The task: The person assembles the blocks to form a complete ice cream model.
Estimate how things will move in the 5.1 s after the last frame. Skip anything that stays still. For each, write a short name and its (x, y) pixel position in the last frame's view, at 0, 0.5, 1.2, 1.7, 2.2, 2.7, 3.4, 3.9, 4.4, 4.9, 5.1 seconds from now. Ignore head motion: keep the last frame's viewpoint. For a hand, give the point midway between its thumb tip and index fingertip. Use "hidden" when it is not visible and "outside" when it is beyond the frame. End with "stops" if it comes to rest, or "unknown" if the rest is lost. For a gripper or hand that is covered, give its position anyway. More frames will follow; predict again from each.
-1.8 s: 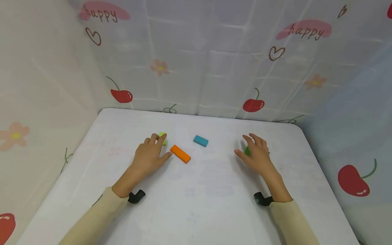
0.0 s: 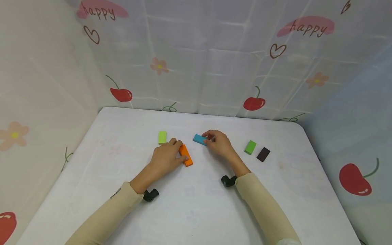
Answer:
long orange block: (186, 155) (190, 160) (197, 168) stops
blue block: (200, 140) (200, 140) (199, 140) (199, 141) (199, 145) (199, 148) (199, 152) stops
left hand: (186, 152) (193, 160) (201, 170) stops
right hand: (205, 139) (204, 139) (204, 138) (204, 139) (205, 143) (205, 146) (204, 151) (204, 151) (203, 154) (202, 158) (202, 158)

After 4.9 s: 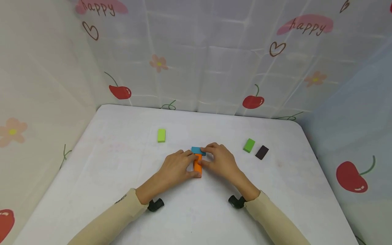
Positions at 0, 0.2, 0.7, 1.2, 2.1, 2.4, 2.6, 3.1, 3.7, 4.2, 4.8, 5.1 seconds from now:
light lime-green block: (162, 135) (162, 135) (162, 135) (162, 135) (166, 132) (171, 132) (174, 131) (182, 132) (192, 131) (196, 132) stops
left hand: (200, 168) (199, 167) (163, 133) (162, 133) (167, 131) (171, 130) (174, 130) (182, 129) (191, 129) (196, 130) stops

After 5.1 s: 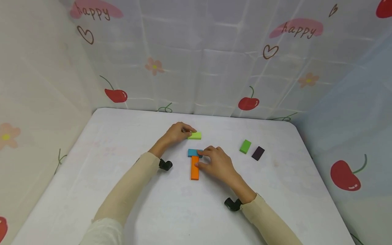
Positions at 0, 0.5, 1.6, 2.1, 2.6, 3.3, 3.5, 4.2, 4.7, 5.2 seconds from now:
light lime-green block: (195, 135) (195, 140) (196, 145) stops
left hand: (195, 133) (196, 137) (196, 143) (196, 144) (196, 145) (197, 163) stops
right hand: (198, 159) (198, 159) (199, 158) (199, 158) (199, 159) (199, 158) (199, 158) (229, 148) (252, 146) (248, 147)

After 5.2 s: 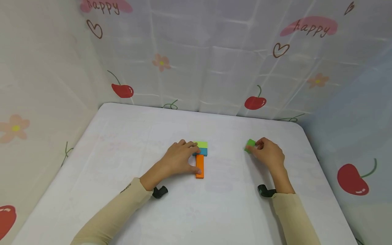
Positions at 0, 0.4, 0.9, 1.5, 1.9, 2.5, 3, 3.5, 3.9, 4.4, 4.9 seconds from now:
green block: (251, 145) (250, 145) (244, 142) (241, 143) (240, 141) (232, 137) (223, 133) (215, 132) (209, 130) (203, 130) (201, 130)
right hand: (254, 147) (253, 147) (250, 143) (248, 141) (246, 140) (236, 135) (228, 131) (220, 130) (214, 128) (208, 127) (206, 127)

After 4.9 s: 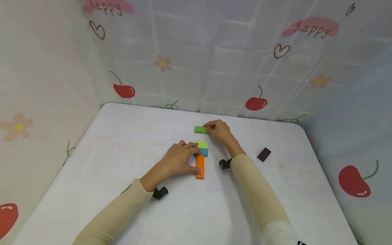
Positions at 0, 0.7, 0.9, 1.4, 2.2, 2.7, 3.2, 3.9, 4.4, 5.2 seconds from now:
green block: (202, 130) (201, 135) (201, 136) (201, 139) stops
right hand: (206, 127) (206, 133) (206, 134) (206, 137) (206, 137) (211, 138) (251, 148) (266, 152) stops

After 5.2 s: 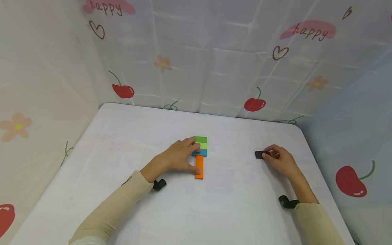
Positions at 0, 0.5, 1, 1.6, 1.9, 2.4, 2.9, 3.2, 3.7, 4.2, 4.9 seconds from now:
dark brown block: (262, 154) (255, 150) (247, 144) (241, 141) (237, 138) (229, 135) (223, 133) (220, 132) (214, 131) (209, 130) (202, 128)
right hand: (265, 153) (258, 148) (251, 143) (245, 139) (240, 137) (232, 134) (226, 132) (223, 131) (217, 129) (212, 128) (205, 127)

